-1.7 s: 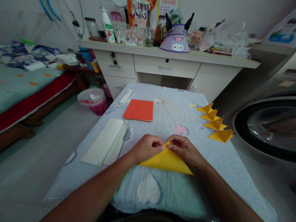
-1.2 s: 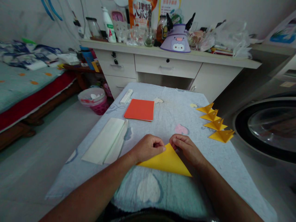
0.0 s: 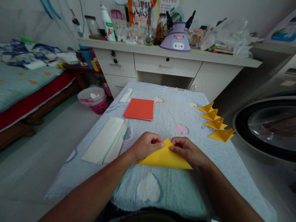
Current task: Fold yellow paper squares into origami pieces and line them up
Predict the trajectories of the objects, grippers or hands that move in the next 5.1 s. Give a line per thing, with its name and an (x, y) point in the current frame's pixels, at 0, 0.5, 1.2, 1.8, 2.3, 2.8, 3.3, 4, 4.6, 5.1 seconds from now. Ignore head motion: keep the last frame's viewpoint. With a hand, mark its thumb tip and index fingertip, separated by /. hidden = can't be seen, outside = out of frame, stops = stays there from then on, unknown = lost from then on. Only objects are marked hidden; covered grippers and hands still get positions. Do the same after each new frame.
yellow paper square: (166, 157) (166, 157) (167, 156) (163, 147) (159, 147) stops
left hand: (164, 145)/(162, 149) (165, 145)/(161, 149) (163, 145)/(161, 149) (158, 137)/(159, 141) (157, 136)/(157, 140) (155, 136)/(154, 139) (156, 137)/(161, 134) (158, 153)/(158, 132) (142, 155)/(142, 138) (129, 162)/(134, 142)
right hand: (170, 148)/(172, 150) (170, 148)/(172, 150) (170, 148)/(172, 150) (175, 139)/(174, 138) (162, 148)/(158, 142) (161, 150)/(158, 143) (161, 149)/(158, 143) (162, 150)/(159, 140) (150, 153)/(158, 139) (151, 153)/(158, 136)

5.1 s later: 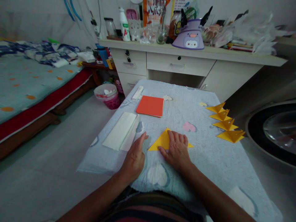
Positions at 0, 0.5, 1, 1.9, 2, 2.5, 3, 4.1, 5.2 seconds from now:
yellow paper square: (165, 141) (167, 139) (169, 141) (167, 140) (167, 141) (170, 139) (178, 119) (174, 121) (179, 123)
left hand: (141, 151)/(146, 134) (154, 157)/(162, 150) (153, 155)/(159, 152) (160, 153)/(159, 137) (159, 152)/(160, 138) (162, 148)/(161, 137) (174, 134)/(174, 128) (170, 134)/(168, 136) (170, 136)/(170, 136)
right hand: (160, 146)/(167, 131) (165, 144)/(171, 127) (188, 143)/(198, 129) (178, 142)/(178, 137) (179, 141)/(178, 138) (185, 137)/(184, 137) (181, 135)/(180, 133) (190, 129)/(188, 127) (206, 123)/(206, 126)

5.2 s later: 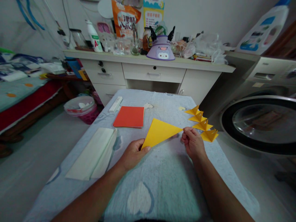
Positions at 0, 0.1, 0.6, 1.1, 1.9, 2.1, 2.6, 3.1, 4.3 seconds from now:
yellow paper square: (160, 132) (160, 132) (163, 135) (158, 138) (153, 142) (153, 142) (154, 140) (155, 142) (156, 144)
left hand: (151, 148)/(152, 148) (149, 147)/(149, 149) (150, 149)/(151, 150) (148, 146)/(148, 132) (145, 140)/(144, 131) (144, 141)/(144, 131) (142, 148)/(151, 139) (149, 150)/(150, 150) (150, 145)/(148, 147)
right hand: (185, 128)/(185, 131) (184, 129)/(186, 128) (170, 143)/(169, 134) (167, 147)/(166, 145) (169, 147)/(163, 143) (165, 150)/(158, 141) (163, 149)/(155, 145) (163, 149)/(160, 148) (164, 145)/(164, 132)

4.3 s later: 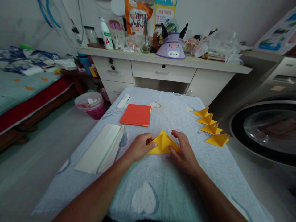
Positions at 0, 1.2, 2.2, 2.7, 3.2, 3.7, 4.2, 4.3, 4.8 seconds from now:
yellow paper square: (162, 144) (162, 157) (161, 161) (161, 161) (161, 162) (162, 161) (162, 161) (162, 160) (158, 148)
left hand: (156, 144)/(153, 146) (160, 150)/(156, 154) (163, 150)/(161, 154) (163, 150)/(162, 154) (163, 150)/(160, 155) (163, 150)/(161, 154) (161, 151)/(160, 154) (161, 150)/(160, 153) (155, 139)/(154, 141)
right hand: (170, 146)/(170, 133) (167, 149)/(169, 156) (164, 152)/(167, 156) (164, 151)/(167, 156) (164, 152)/(167, 156) (165, 151)/(167, 156) (165, 150)/(168, 155) (165, 150)/(168, 155) (169, 149)/(173, 152)

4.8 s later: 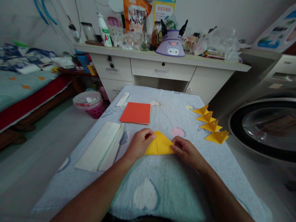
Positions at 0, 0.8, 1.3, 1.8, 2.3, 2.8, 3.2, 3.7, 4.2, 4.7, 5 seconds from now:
yellow paper square: (159, 145) (162, 138) stops
left hand: (155, 136)/(154, 139) (158, 130)/(157, 133) (158, 130)/(158, 133) (157, 131)/(158, 129) (157, 134)/(158, 134) (156, 151)/(158, 144) (158, 165)/(159, 147) (147, 168)/(146, 149) (148, 162)/(148, 149) (150, 163)/(150, 152) (149, 162)/(149, 151)
right hand: (170, 146)/(173, 149) (179, 137)/(181, 132) (162, 148)/(160, 139) (160, 151)/(158, 140) (159, 152)/(158, 140) (161, 150)/(159, 139) (162, 148)/(159, 139) (158, 157)/(156, 142) (156, 166)/(153, 147) (160, 166)/(156, 147) (169, 164)/(164, 145)

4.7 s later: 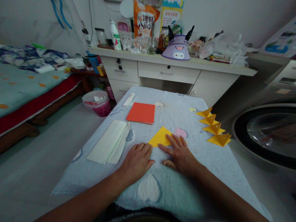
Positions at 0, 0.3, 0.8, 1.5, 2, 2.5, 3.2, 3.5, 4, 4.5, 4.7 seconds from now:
yellow paper square: (163, 138) (163, 138) (164, 138) (164, 137) (164, 139) (164, 138) (168, 144) (168, 147) (167, 138) (167, 137) (168, 134)
left hand: (153, 160)/(153, 150) (152, 160)/(153, 149) (148, 159)/(150, 151) (153, 157)/(155, 149) (147, 157)/(149, 151) (153, 150)/(153, 139) (152, 161)/(163, 153) (149, 149)/(161, 146) (153, 139)/(156, 136) (160, 145)/(160, 141) (159, 141)/(158, 140)
right hand: (163, 164)/(159, 146) (171, 163)/(167, 145) (188, 161)/(184, 144) (172, 154)/(165, 146) (180, 154)/(177, 146) (177, 144)/(176, 132) (179, 144)/(176, 143) (176, 146)/(176, 143) (179, 145)/(178, 143) stops

